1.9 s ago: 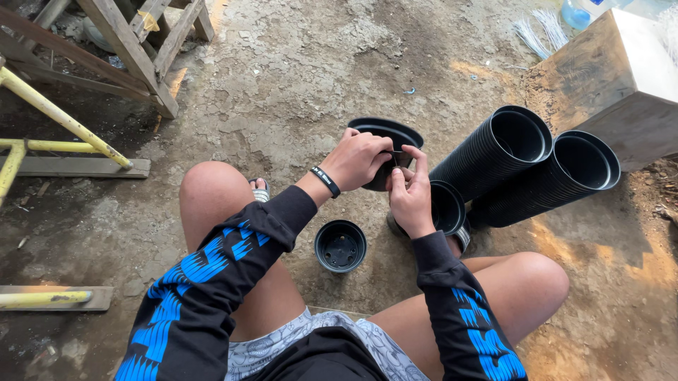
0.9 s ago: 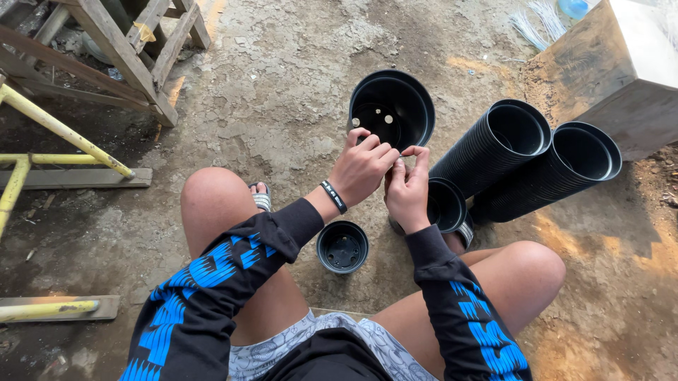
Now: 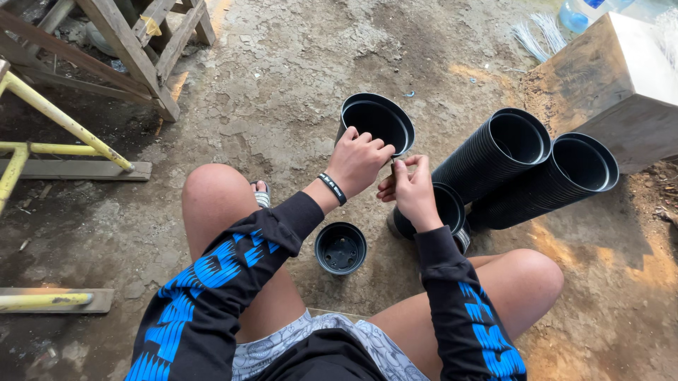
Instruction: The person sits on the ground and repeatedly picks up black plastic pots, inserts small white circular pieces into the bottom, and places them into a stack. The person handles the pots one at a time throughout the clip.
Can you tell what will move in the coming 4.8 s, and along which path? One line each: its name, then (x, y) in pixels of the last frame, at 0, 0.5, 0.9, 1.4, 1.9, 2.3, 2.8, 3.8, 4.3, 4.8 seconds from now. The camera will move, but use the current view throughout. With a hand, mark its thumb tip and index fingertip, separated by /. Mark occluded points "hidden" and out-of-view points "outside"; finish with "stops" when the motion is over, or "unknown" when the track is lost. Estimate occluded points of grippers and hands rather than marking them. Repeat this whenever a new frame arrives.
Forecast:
black plastic pot: (376, 127) (378, 161) (389, 169) (396, 166) (373, 145) (386, 152) (379, 161) (381, 170) (382, 170) (381, 148)
small awl with brown handle: (393, 167) (406, 172) (417, 175) (430, 179) (432, 185) (418, 186) (421, 180) (398, 181) stops
left hand: (381, 156)/(382, 156) (385, 167)/(386, 164) (383, 155)/(379, 151) (357, 151)/(365, 145) (376, 171)/(382, 163) (390, 181)/(385, 176) (388, 169)/(389, 163) stops
right hand: (396, 160)/(402, 162) (394, 170)/(396, 158) (407, 177)/(410, 173) (433, 180)/(429, 179) (417, 176)/(427, 152) (402, 179)/(405, 168) (413, 172)/(420, 155) (396, 178)/(406, 153) stops

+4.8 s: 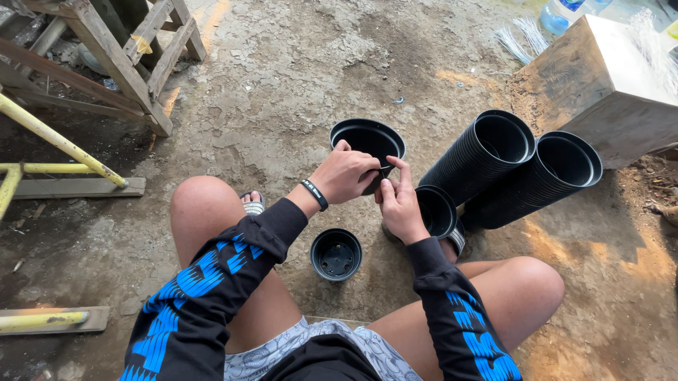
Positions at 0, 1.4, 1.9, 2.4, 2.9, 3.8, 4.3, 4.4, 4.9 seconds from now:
black plastic pot: (368, 152) (330, 127) (372, 168) (369, 137) (379, 137) (379, 133) (379, 133) (373, 139) (373, 170)
small awl with brown handle: (385, 179) (385, 184) (400, 185) (398, 189) (401, 186) (404, 182) (403, 183) (405, 178) (385, 179)
left hand: (375, 175)/(376, 170) (352, 150)/(349, 152) (355, 180)/(363, 163) (360, 170)/(362, 174) (369, 179)/(368, 173) (369, 174)/(370, 178) (371, 170)/(372, 172) (370, 168)/(372, 167) (374, 169)/(376, 164)
right hand: (383, 182)/(388, 159) (380, 184)/(394, 165) (387, 187)/(391, 179) (384, 186)/(388, 161) (390, 180)/(395, 170) (393, 178)/(400, 163) (390, 177)/(401, 157) (395, 173)/(407, 149) (383, 178)/(393, 155)

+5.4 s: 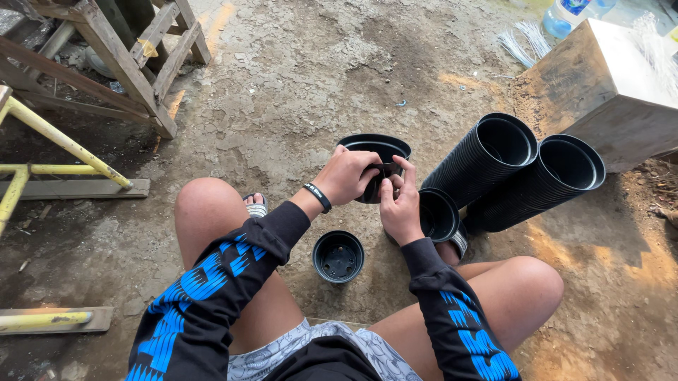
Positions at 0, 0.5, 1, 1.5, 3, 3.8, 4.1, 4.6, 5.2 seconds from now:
black plastic pot: (374, 166) (379, 133) (379, 129) (360, 136) (434, 212) stops
black plastic pot: (338, 257) (338, 257) (338, 257) (338, 257) (338, 257) (342, 244) (341, 235) (337, 251) (339, 248)
small awl with brown handle: (387, 181) (388, 176) (383, 177) (378, 177) (414, 208) (397, 210) (397, 210) (397, 212) (406, 222)
left hand: (375, 173)/(377, 169) (381, 172)/(381, 171) (381, 172)/(382, 171) (364, 165)/(363, 166) (356, 216)/(357, 213) (354, 255)/(350, 253) (351, 253)/(351, 250) (349, 267)/(348, 268) (351, 267)/(350, 269)
right hand: (385, 182)/(395, 157) (388, 174)/(396, 164) (390, 168)/(397, 160) (379, 172)/(372, 184) (406, 208)/(412, 210) (391, 211)/(397, 212) (390, 212)/(396, 214) (387, 214)/(396, 214) (403, 216)/(417, 193)

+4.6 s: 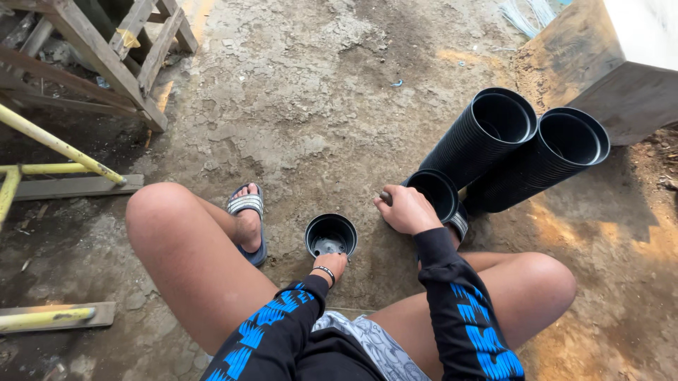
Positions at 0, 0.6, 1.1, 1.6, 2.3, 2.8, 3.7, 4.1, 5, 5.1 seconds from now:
black plastic pot: (331, 238) (332, 235) (331, 239) (333, 227) (352, 167) (349, 166) (355, 160) (356, 159) (356, 122) (357, 110)
small awl with brown handle: (386, 197) (399, 205) hidden hidden (398, 161) (378, 161) hidden hidden (376, 156) (377, 155)
left hand: (344, 254)/(343, 255) (345, 253)/(344, 256) (345, 261)/(345, 257) (349, 250)/(343, 249) (349, 159)/(347, 146) (358, 150)/(357, 140) (367, 148)/(365, 140) (367, 148)/(366, 141) (369, 150)/(365, 148) (371, 150)/(364, 152)
right hand: (375, 199)/(386, 198) (396, 200)/(410, 176) (396, 201)/(406, 176) (393, 195)/(408, 176) (379, 162)/(378, 162) (374, 162)/(384, 132) (376, 157)/(379, 133) (376, 157)/(379, 135) (376, 155)/(380, 145) (376, 154)/(382, 145)

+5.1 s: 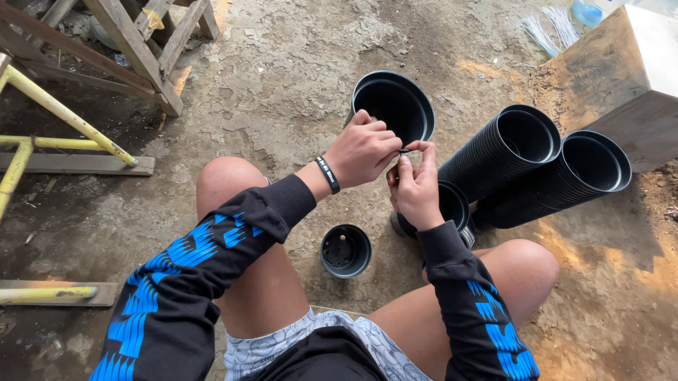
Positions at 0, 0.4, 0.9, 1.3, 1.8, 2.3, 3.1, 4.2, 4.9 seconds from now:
black plastic pot: (391, 113) (400, 106) (382, 110) (374, 131) (392, 147) (394, 159) (377, 146) (384, 151) (385, 126)
small awl with brown handle: (402, 160) (404, 161) (406, 162) (409, 163) (428, 161) (433, 171) (409, 163) (399, 165) (397, 165)
left hand: (397, 155)/(390, 156) (397, 157)/(392, 158) (393, 147)/(386, 148) (383, 139)/(382, 134) (357, 155)/(373, 124) (351, 139)/(358, 137) (379, 158)/(385, 147) (391, 158)/(393, 151) (389, 159)/(385, 158)
right hand: (401, 159)/(407, 150) (404, 153)/(410, 147) (402, 150)/(415, 147) (405, 159)/(414, 133) (415, 160)/(415, 158) (436, 172)/(431, 170) (406, 166)/(409, 140) (399, 168)/(410, 140) (396, 166)/(405, 149)

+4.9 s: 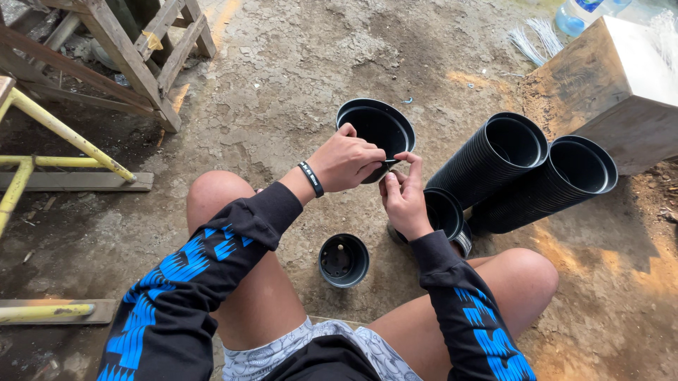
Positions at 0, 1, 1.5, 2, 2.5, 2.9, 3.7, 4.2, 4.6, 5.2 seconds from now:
black plastic pot: (375, 137) (377, 128) (363, 131) (353, 126) (377, 155) (383, 148) (386, 129) (386, 126) (386, 125) (378, 150)
small awl with brown handle: (388, 174) (386, 175) (386, 176) (396, 172) (408, 174) (420, 170) (399, 185) (399, 186) (399, 186) (405, 172)
left hand: (380, 168)/(376, 167) (380, 169)/(377, 172) (369, 162)/(371, 165) (368, 149)/(365, 147) (361, 180)/(365, 160) (350, 153)/(356, 148) (376, 169)/(378, 164) (379, 168)/(378, 165) (378, 166)/(379, 165) (381, 163)/(383, 156)
right hand: (387, 175)/(395, 158) (388, 174)/(394, 168) (387, 165)/(395, 168) (389, 170)/(400, 155) (395, 176)/(397, 171) (407, 170)/(412, 151) (386, 177)/(391, 163) (386, 178)/(392, 164) (385, 177)/(396, 155) (401, 173)/(410, 149)

